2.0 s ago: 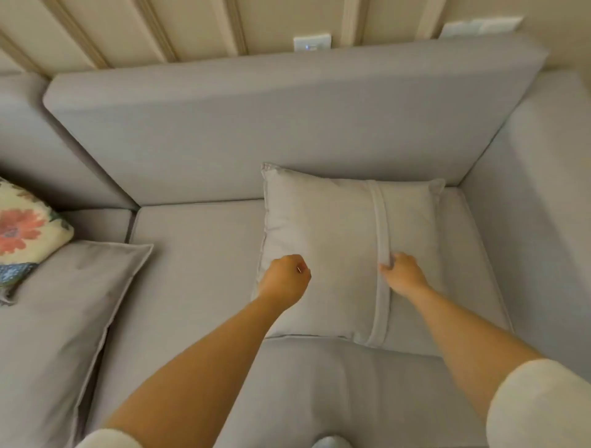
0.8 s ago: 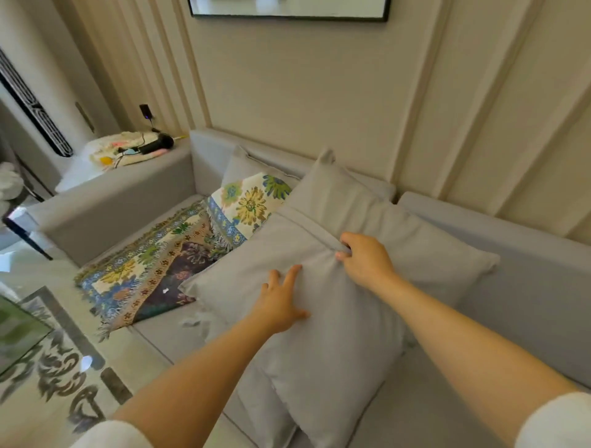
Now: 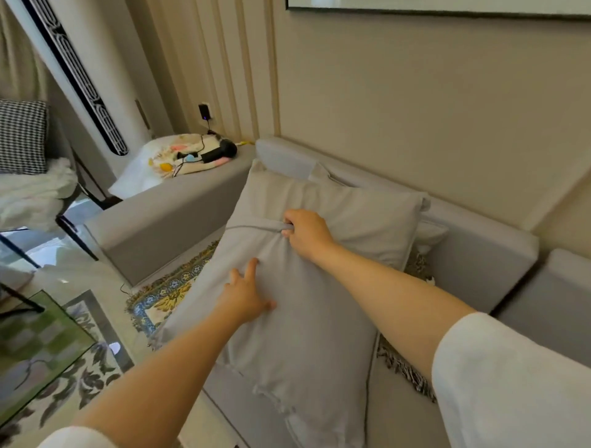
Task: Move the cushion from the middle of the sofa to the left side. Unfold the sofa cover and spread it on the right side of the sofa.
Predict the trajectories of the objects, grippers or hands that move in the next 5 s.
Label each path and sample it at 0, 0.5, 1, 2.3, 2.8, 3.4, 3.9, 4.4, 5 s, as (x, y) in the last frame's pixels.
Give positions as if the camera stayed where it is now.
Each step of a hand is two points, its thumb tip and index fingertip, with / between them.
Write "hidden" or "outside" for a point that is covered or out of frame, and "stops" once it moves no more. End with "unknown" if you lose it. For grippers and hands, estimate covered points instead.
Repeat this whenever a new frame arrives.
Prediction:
grey cushion with a flap seam: (300, 286) (221, 260) (221, 260) (221, 260) (221, 260) (221, 260) (221, 260) hidden hidden
floral fringed sofa cover: (171, 296) (171, 296) (171, 296) (405, 339) (439, 395) outside outside outside outside
left hand: (277, 304)/(256, 261) (266, 274)/(261, 258) (320, 326)/(317, 307) (476, 242)/(479, 246) (398, 346)/(400, 310) outside outside outside outside
right hand: (285, 228)/(289, 228) (340, 264)/(346, 249) (388, 354)/(390, 336) (446, 302)/(476, 273) outside/(589, 333) outside outside outside unknown

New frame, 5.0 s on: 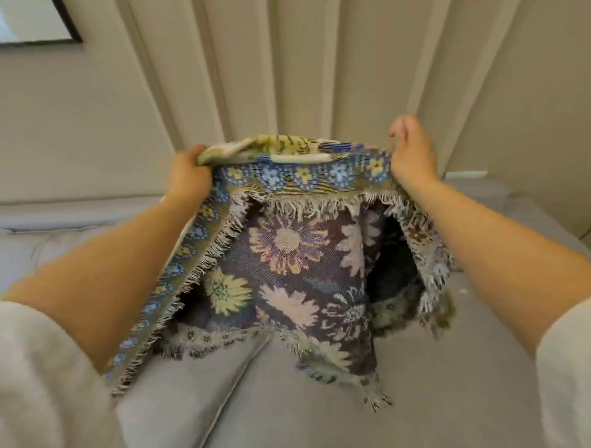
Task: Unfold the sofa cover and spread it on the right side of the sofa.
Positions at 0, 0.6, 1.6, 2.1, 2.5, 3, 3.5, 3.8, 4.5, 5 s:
floral fringed sofa cover: (286, 259) (243, 382) (243, 382) (319, 332) (334, 341) (360, 372) (365, 382) (365, 332) (356, 330) (365, 326)
left hand: (204, 169)/(216, 158) (273, 370)/(276, 360) (392, 338)/(378, 322) (366, 320)/(370, 318) (405, 373)/(401, 379) (352, 324)/(353, 313) (358, 337)/(356, 337) (361, 272)/(355, 266) (410, 358)/(393, 335) (382, 355)/(376, 345)
right hand: (404, 126)/(391, 137) (386, 379)/(393, 390) (433, 337)/(425, 327) (395, 310)/(388, 306) (449, 364)/(449, 369) (399, 331)/(397, 322) (404, 358)/(407, 350) (409, 279)/(406, 271) (428, 338)/(425, 325) (492, 357)/(488, 352)

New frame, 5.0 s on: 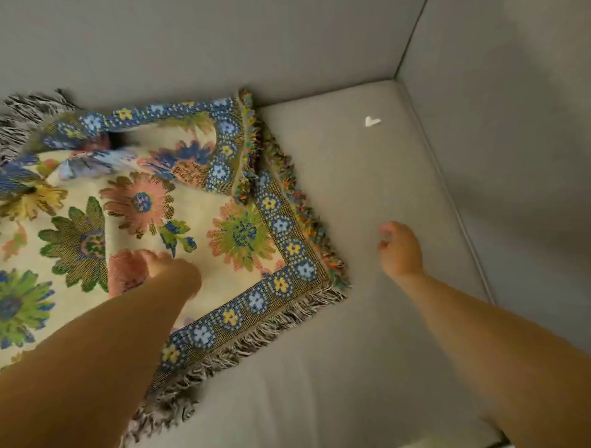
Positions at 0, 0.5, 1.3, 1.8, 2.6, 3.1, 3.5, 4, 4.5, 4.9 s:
floral fringed sofa cover: (148, 240) (162, 240) (58, 301) (172, 338) (207, 274) (240, 258) (235, 265) (235, 265) (237, 271) (235, 271)
small white paper scrap: (371, 121) (371, 121) (371, 121) (371, 121) (371, 121) (368, 125) (365, 127) (354, 138) (341, 149) hidden
left hand: (181, 289)/(186, 263) (267, 245)/(268, 235) (265, 342)/(280, 328) (208, 241)/(217, 240) (174, 150)/(178, 151) (226, 154)/(212, 146) (229, 156)/(216, 147) (225, 169)/(215, 150) (231, 160)/(219, 160) (221, 168)/(204, 165)
right hand: (385, 243)/(383, 232) (297, 262)/(286, 236) (247, 255)/(254, 254) (366, 262)/(371, 261) (279, 173)/(291, 152) (357, 129)/(363, 111) (373, 127)/(372, 125) (298, 156)/(295, 137) (340, 140)/(329, 133) (328, 144)/(342, 146)

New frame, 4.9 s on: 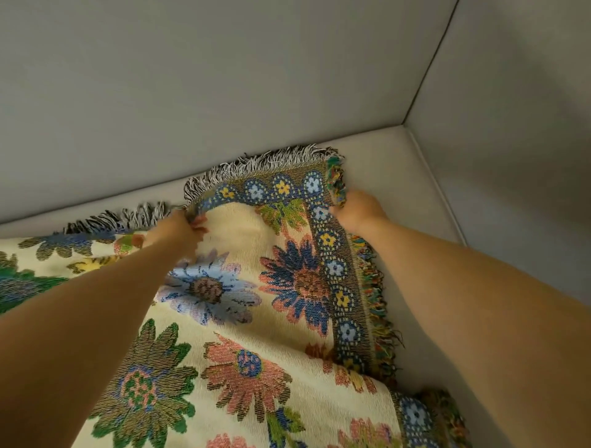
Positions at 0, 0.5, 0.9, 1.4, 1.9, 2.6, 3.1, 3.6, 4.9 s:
floral fringed sofa cover: (226, 333) (281, 296) (276, 298) (227, 311) (229, 312) (243, 335) (199, 334) (199, 334) (149, 365)
left hand: (205, 231)/(187, 226) (307, 147)/(294, 146) (252, 205)/(234, 162) (301, 407)/(295, 357) outside outside outside (11, 347)/(22, 299) (66, 303)/(61, 280)
right hand: (329, 203)/(346, 202) (455, 118)/(463, 107) (419, 197)/(423, 158) (446, 370)/(450, 337) outside outside outside (191, 304)/(197, 289) (142, 271)/(154, 247)

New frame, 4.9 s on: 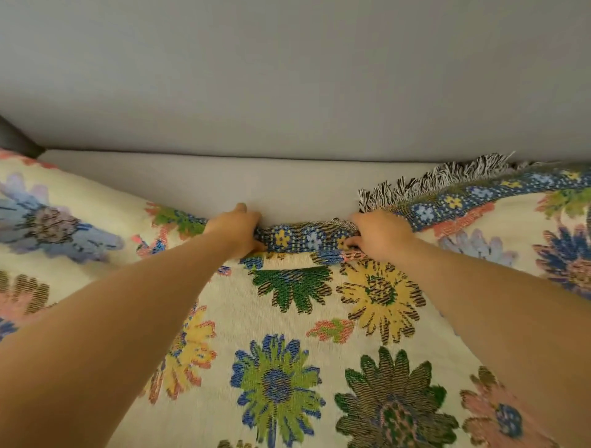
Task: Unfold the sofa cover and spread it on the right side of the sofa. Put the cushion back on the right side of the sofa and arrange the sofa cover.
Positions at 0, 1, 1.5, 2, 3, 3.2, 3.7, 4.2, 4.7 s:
floral fringed sofa cover: (282, 328) outside stops
left hand: (265, 247)/(255, 224) (238, 221)/(224, 213) outside unknown
right hand: (342, 239)/(347, 220) (380, 213)/(385, 190) outside unknown

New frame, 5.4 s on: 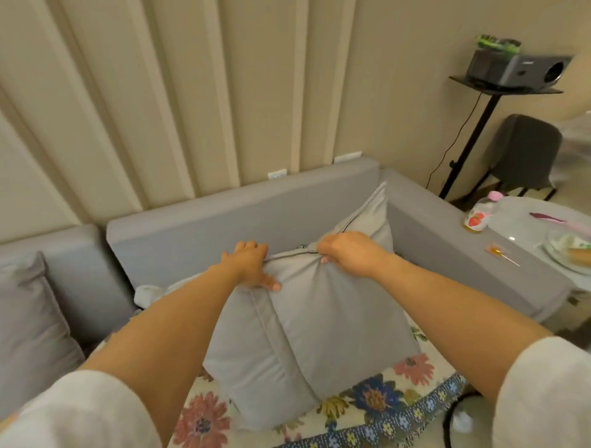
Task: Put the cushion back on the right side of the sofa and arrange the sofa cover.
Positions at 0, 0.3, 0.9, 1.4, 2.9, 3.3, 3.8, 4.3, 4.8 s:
grey cushion with a flap seam: (305, 323) (321, 288) (302, 257) (309, 259) stops
floral fringed sofa cover: (342, 411) (342, 411) (342, 411) (342, 411) (342, 411) (126, 421) outside outside hidden
left hand: (281, 286)/(262, 261) (344, 238)/(326, 223) (325, 198)/(319, 178) (260, 287)/(245, 285) outside outside outside unknown
right hand: (320, 251)/(324, 248) (373, 215)/(373, 213) (368, 179)/(359, 179) (307, 242)/(302, 244) outside outside outside outside unknown

